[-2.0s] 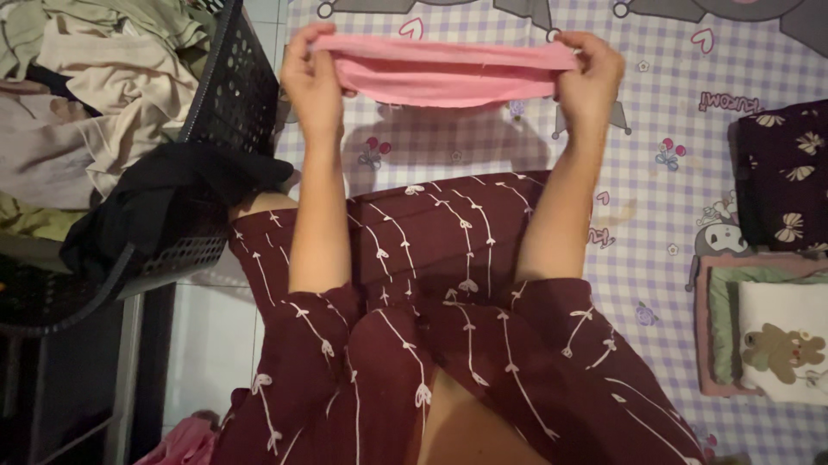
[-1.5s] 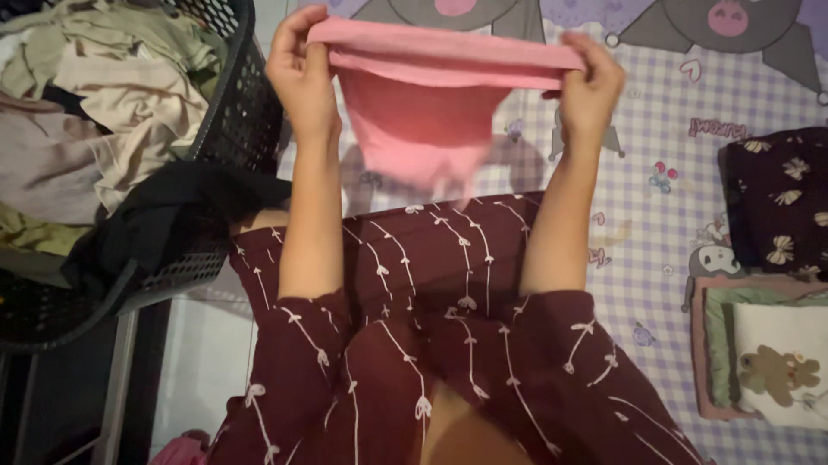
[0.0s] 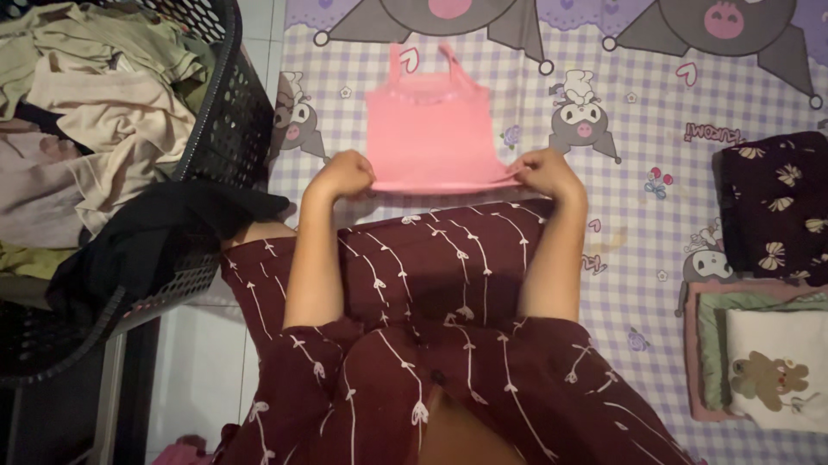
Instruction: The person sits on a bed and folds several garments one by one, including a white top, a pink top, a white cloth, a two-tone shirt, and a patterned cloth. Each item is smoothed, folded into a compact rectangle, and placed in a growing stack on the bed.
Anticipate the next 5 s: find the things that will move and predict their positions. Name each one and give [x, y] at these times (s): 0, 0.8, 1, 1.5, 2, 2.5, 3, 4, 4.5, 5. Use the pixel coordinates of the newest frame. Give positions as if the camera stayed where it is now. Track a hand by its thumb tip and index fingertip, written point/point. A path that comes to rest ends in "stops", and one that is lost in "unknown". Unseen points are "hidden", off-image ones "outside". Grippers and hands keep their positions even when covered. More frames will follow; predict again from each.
pink tank top: [432, 136] [431, 102] [428, 100] [426, 92] [435, 143] [427, 147] [435, 158] [426, 134] [539, 163] [686, 361]
left hand: [365, 175]/[369, 179] [423, 137]/[417, 105] [404, 155]/[398, 125] [370, 121]/[373, 114] [351, 96]/[344, 83] [390, 114]/[386, 100] [400, 141]/[412, 105] [420, 123]/[399, 111] [521, 150]/[530, 141] [673, 340]/[681, 324]
right hand: [518, 171]/[510, 169] [440, 111]/[448, 91] [432, 123]/[446, 100] [481, 112]/[478, 106] [507, 87]/[509, 87] [463, 94]/[467, 98] [438, 130]/[436, 122] [435, 158]/[446, 157] [567, 183]/[574, 170] [715, 409]/[729, 392]

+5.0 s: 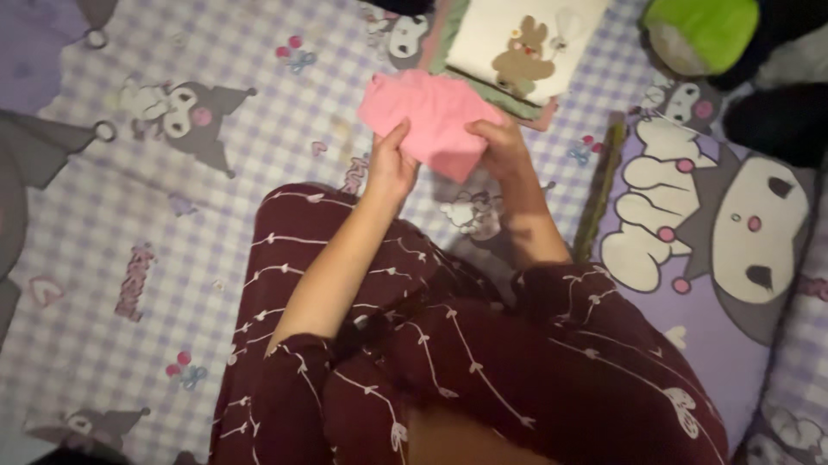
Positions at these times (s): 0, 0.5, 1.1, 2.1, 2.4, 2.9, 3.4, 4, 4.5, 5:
pink tank top: [431, 121] [469, 145] [451, 137] stops
white tank top: outside outside outside outside outside [68, 328] [100, 283] [81, 306] [98, 328] [108, 313]
left hand: [404, 126]/[398, 105] [431, 161]/[414, 145] [220, 225]/[219, 224] outside outside [95, 355]/[92, 347] [148, 332]/[133, 332] [87, 345]/[93, 352] [81, 348]/[79, 350] [155, 331]/[145, 331]
right hand: [470, 129]/[464, 103] [502, 136]/[513, 128] [226, 217]/[231, 215] outside outside outside [164, 335]/[159, 318] [123, 339]/[127, 333] [103, 315]/[94, 312] [53, 308]/[39, 318]

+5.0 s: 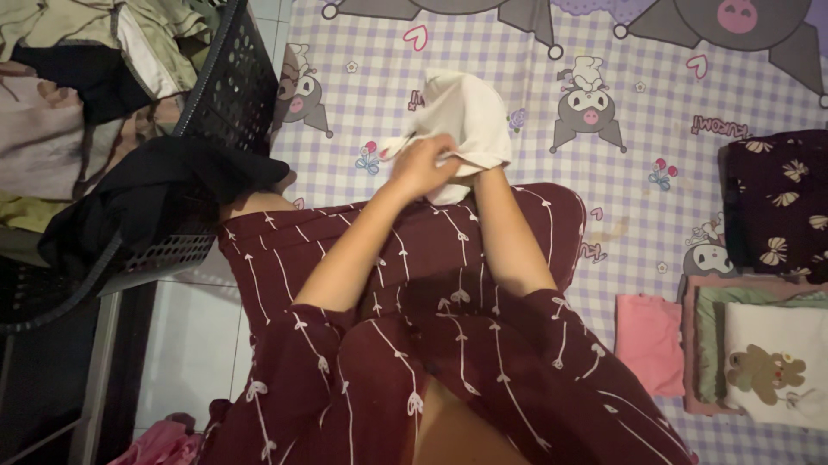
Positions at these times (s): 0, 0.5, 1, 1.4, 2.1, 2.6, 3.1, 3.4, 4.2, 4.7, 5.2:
white tank top: [459, 127] [456, 112] [439, 113] [422, 139] [417, 156] [437, 135] [430, 133] [522, 107] [411, 116] [434, 151] [427, 150]
left hand: [461, 167]/[454, 158] [467, 167]/[471, 146] [422, 106]/[431, 95] [408, 111]/[423, 107] [438, 148]/[444, 162] [407, 126]/[409, 123] [379, 100]/[394, 99] [357, 97]/[365, 105] [307, 83]/[314, 76] [447, 125]/[458, 103] [430, 117]/[445, 101]
right hand: [464, 91]/[451, 82] [464, 92]/[457, 81] [478, 96]/[486, 83] [458, 94]/[478, 78] [412, 124]/[417, 118] [446, 104]/[431, 102] [456, 105]/[445, 101] [528, 79]/[517, 78] [521, 94]/[508, 107] [469, 134]/[462, 109] [437, 147]/[428, 131]

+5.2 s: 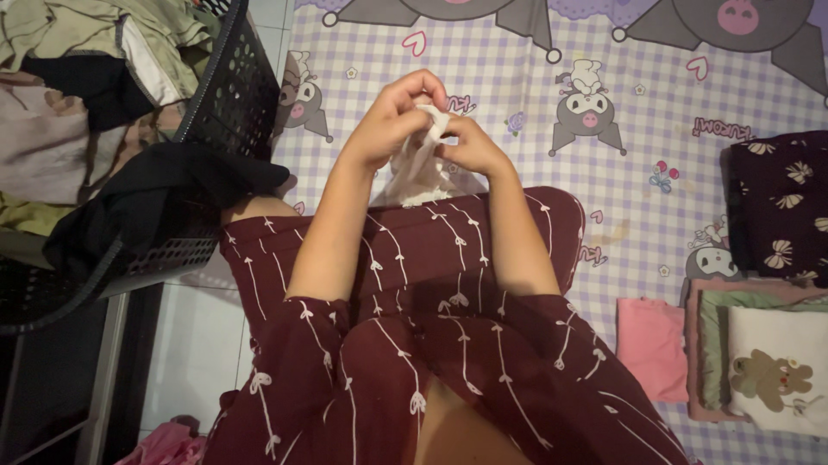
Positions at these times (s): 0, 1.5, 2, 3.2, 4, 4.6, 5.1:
white tank top: [422, 155] [419, 142] [448, 144] [438, 137] [425, 112] [426, 106] [440, 136]
left hand: [424, 122]/[438, 106] [359, 110]/[368, 95] [327, 103]/[335, 103] [379, 188]/[369, 177] [411, 159]/[404, 151] [375, 138]/[374, 133] [358, 104]/[358, 90]
right hand: [432, 152]/[424, 136] [485, 96]/[479, 85] [552, 160]/[550, 153] [536, 171]/[537, 168] [460, 133]/[463, 127] [487, 127]/[483, 121] [513, 86]/[516, 76]

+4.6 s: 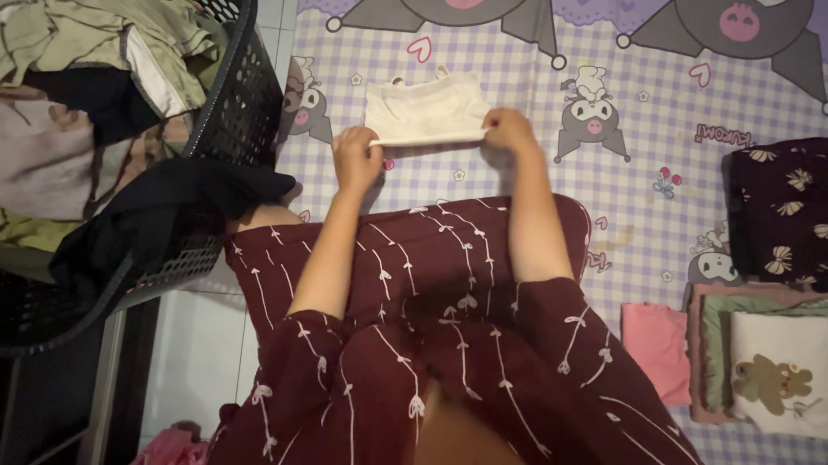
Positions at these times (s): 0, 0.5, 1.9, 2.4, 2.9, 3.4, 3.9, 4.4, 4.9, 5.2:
white tank top: [427, 112] [441, 143] [440, 96] [419, 134] [446, 149] [630, 305] [633, 374] [625, 372] [635, 367] [649, 383]
left hand: [375, 146]/[374, 141] [358, 111]/[358, 97] [395, 104]/[396, 97] [390, 149]/[380, 129] [438, 141]/[449, 136] [654, 285]/[665, 293] [645, 359]/[639, 363] [621, 353]/[616, 355] [623, 339]/[622, 340] [636, 340]/[637, 324]
right hand: [489, 133]/[485, 127] [515, 93]/[519, 82] [479, 99]/[476, 92] [450, 132]/[460, 130] [466, 150]/[469, 135] [682, 335]/[704, 304] [690, 413]/[699, 415] [694, 415]/[709, 421] [642, 357]/[677, 352] [646, 340]/[669, 334]

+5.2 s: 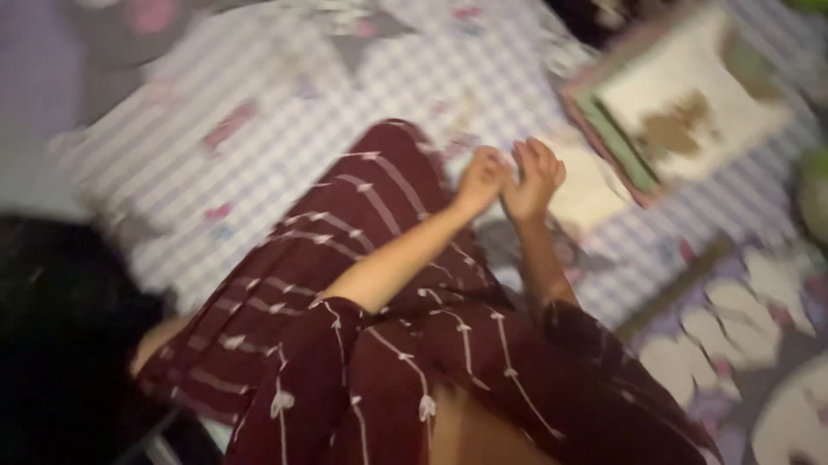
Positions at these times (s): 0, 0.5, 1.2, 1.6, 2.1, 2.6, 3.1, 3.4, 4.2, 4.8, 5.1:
light green and black polo shirt: outside outside outside outside [2, 235] [175, 196] [156, 261] [137, 192] [158, 165] [144, 164] [147, 155]
left hand: [504, 167]/[497, 153] [86, 236]/[74, 227] outside outside outside [146, 272]/[85, 233] outside outside [232, 233]/[223, 229] [140, 227]/[136, 220] [203, 243]/[202, 237]
right hand: [501, 165]/[514, 144] [62, 246]/[47, 240] outside outside outside [74, 177]/[65, 168] [217, 177]/[218, 169] [160, 82]/[148, 67] [203, 185]/[212, 181] [183, 232]/[178, 228] [179, 183]/[175, 176]

